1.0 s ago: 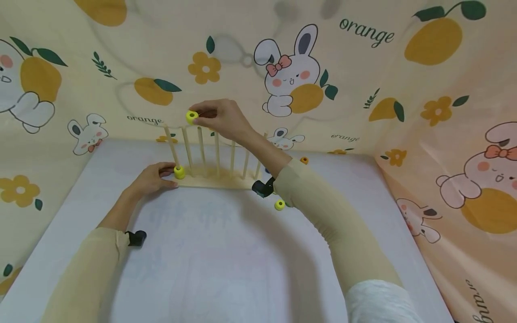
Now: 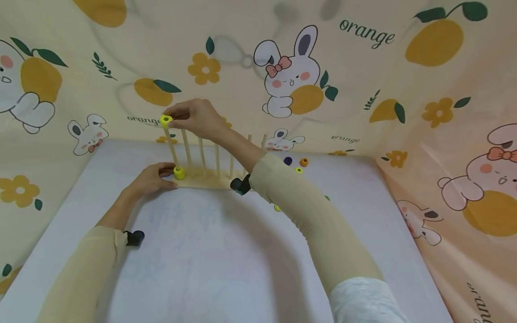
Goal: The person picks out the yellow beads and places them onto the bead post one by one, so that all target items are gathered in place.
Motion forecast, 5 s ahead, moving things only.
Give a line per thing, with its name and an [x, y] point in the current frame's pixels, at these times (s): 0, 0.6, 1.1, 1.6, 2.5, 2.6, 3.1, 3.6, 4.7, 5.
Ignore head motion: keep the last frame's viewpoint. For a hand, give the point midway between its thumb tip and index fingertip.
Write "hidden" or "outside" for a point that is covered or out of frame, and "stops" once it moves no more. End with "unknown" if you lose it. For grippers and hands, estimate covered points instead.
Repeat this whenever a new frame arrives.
yellow bead: [166, 120] [164, 126] [177, 166] stops
right hand: [172, 121] [170, 125] [174, 121] [194, 119] [242, 119] [247, 120] [269, 126] [288, 141] [314, 180] [317, 187]

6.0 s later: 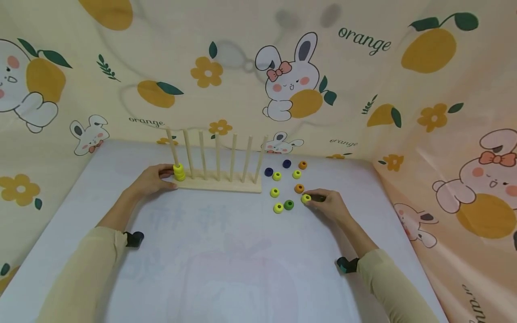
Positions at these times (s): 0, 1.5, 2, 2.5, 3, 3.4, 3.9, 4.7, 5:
yellow bead: [306, 198] [300, 167] [293, 154] [284, 139] [268, 129] [251, 124] [233, 121] [207, 118] [195, 118]
right hand: [310, 199] [304, 168] [296, 154] [288, 140] [272, 129] [254, 124] [235, 121] [209, 117] [196, 117]

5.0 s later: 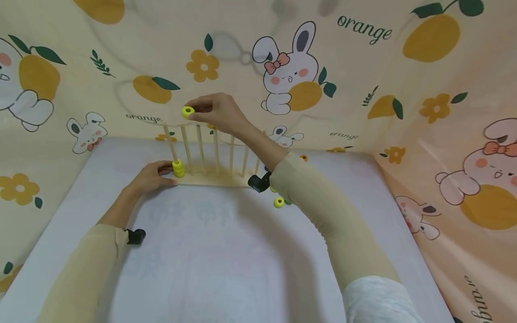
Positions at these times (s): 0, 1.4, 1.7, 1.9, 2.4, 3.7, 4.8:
yellow bead: [187, 112] [163, 124] [176, 162] stops
right hand: [193, 112] [170, 124] [171, 124] [172, 122] [187, 112] [260, 117] [295, 145]

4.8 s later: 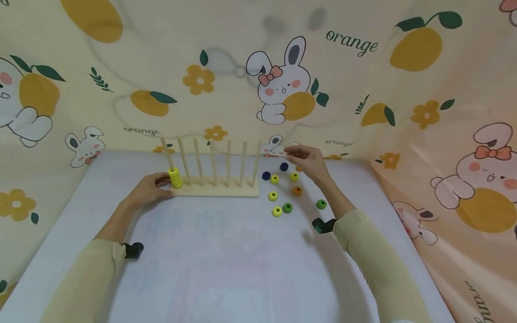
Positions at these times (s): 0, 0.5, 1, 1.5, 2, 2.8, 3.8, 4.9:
yellow bead: [294, 177] [294, 177] [294, 177] [294, 176] [294, 176] [295, 168] [285, 150] [249, 127]
right hand: [290, 153] [299, 163] [303, 171] [301, 175] [300, 175] [300, 168] [290, 149] [254, 127]

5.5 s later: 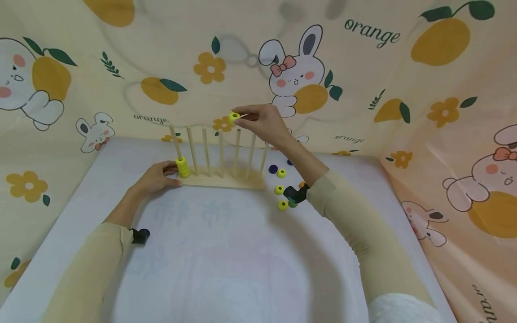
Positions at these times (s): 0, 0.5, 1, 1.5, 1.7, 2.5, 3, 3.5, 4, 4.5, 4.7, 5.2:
yellow bead: [234, 118] [217, 117] [202, 116] [185, 117] [177, 119] [170, 125] [180, 157] stops
right hand: [239, 117] [221, 117] [206, 115] [189, 118] [182, 119] [175, 124] [177, 123] [183, 115] [208, 112] [233, 117] [244, 119] [267, 124]

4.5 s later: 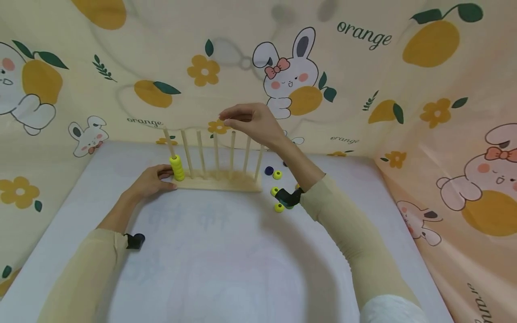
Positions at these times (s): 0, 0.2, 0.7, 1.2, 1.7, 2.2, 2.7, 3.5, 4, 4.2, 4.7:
yellow bead: [277, 174] [277, 174] [277, 174] [277, 174] [277, 174] [277, 174] [277, 174] [277, 174] [278, 175] [279, 172] [278, 160]
right hand: [228, 120] [239, 121] [261, 125] [276, 134] [287, 148] [290, 157] [286, 167] [283, 173] [283, 174] [284, 171] [284, 160]

